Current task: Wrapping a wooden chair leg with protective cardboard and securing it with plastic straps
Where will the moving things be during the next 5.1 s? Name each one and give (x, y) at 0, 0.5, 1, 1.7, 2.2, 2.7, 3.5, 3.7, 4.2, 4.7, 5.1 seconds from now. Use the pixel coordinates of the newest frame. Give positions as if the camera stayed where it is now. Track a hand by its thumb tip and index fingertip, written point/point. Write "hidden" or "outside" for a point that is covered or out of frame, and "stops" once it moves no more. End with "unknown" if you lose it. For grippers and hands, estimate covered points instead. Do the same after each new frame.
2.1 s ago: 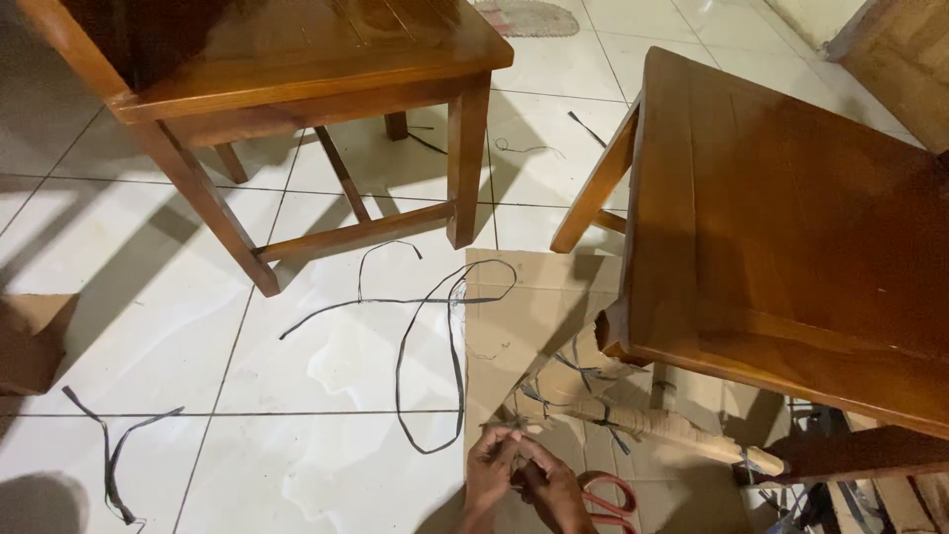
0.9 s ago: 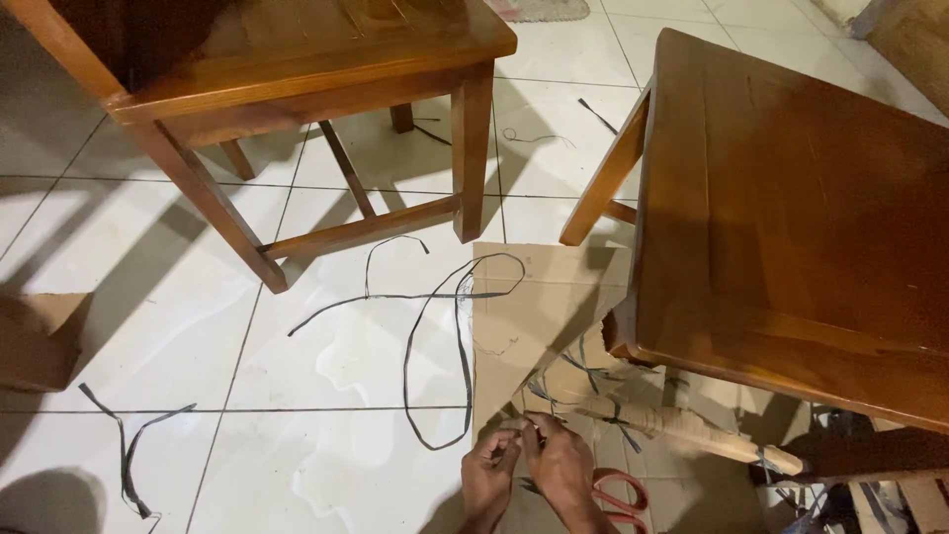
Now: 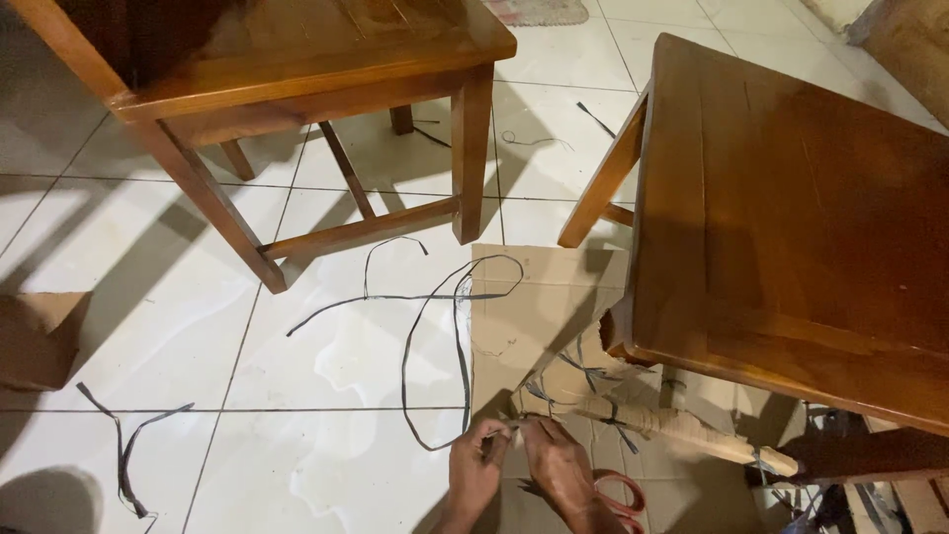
wooden chair with cardboard-wrapped leg: (790, 246) (790, 246) (790, 246) (790, 246) (790, 246) (790, 246) (790, 246) (790, 246) (790, 246) (816, 248) (814, 243)
left hand: (505, 435)/(512, 437) (520, 412)/(521, 406) (525, 423)/(517, 418) (516, 413)/(520, 425) (520, 428)/(522, 421) (505, 418)/(513, 414) (509, 415)/(514, 383) (496, 420)/(513, 386) (559, 427)/(541, 366) (619, 395)/(589, 309) (624, 395)/(571, 318)
right hand: (533, 441)/(520, 426) (530, 431)/(525, 432) (537, 432)/(537, 429) (538, 432)/(530, 438) (532, 430)/(525, 421) (530, 431)/(529, 432) (527, 447)/(533, 454) (524, 451)/(532, 457) (557, 447)/(559, 457) (656, 419)/(643, 438) (734, 431)/(714, 437)

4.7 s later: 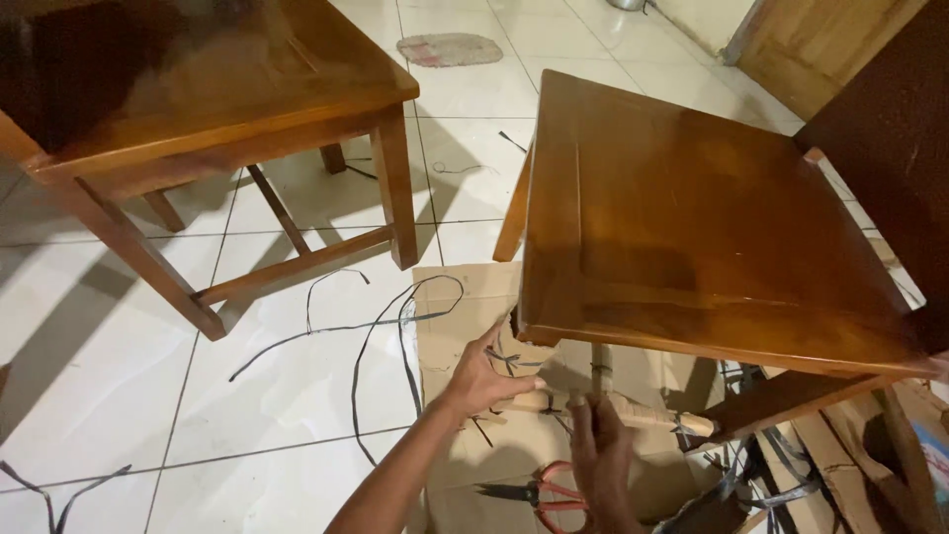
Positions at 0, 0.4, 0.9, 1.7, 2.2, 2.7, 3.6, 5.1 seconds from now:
wooden chair with cardboard-wrapped leg: (690, 234) (685, 230) (675, 230) (683, 234) (725, 240) (715, 258) (675, 251) (674, 220)
left hand: (540, 382)/(509, 310) (542, 380)/(495, 320) (507, 385)/(511, 329) (534, 378)/(522, 317) (571, 394)/(546, 334) (584, 423)/(555, 368) (573, 442)/(561, 408) (506, 365)/(503, 352)
right hand: (575, 399)/(568, 418) (634, 395)/(620, 403) (733, 354)/(703, 347) (707, 334)/(708, 335) (770, 347)/(747, 336) (777, 371)/(758, 359) (749, 407)/(741, 401) (625, 408)/(664, 409)

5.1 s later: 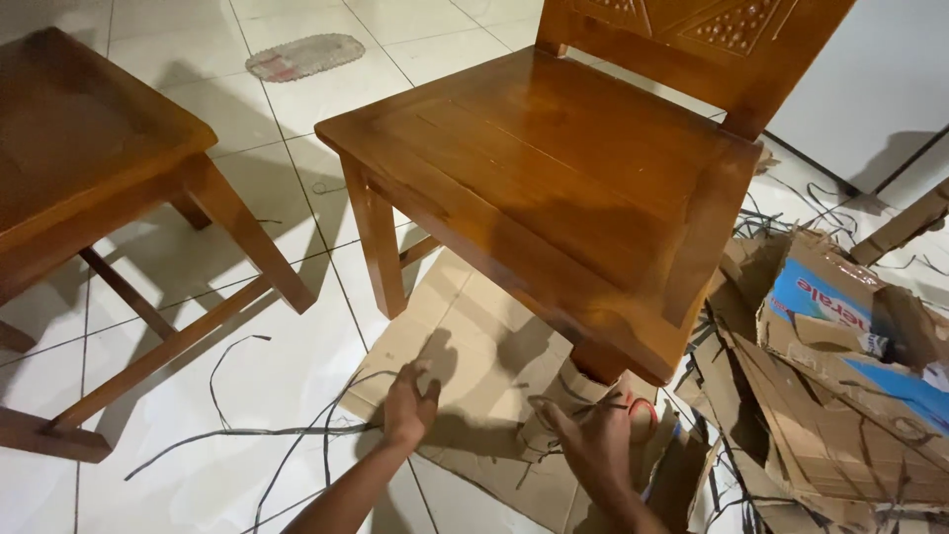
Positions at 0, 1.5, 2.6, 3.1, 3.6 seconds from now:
wooden chair with cardboard-wrapped leg: (556, 185) (573, 217) (579, 234) (597, 229) (591, 217)
left hand: (433, 378)/(429, 364) (402, 343)/(382, 329) (414, 360)/(386, 370) (446, 379)/(414, 380) (442, 396)/(416, 395)

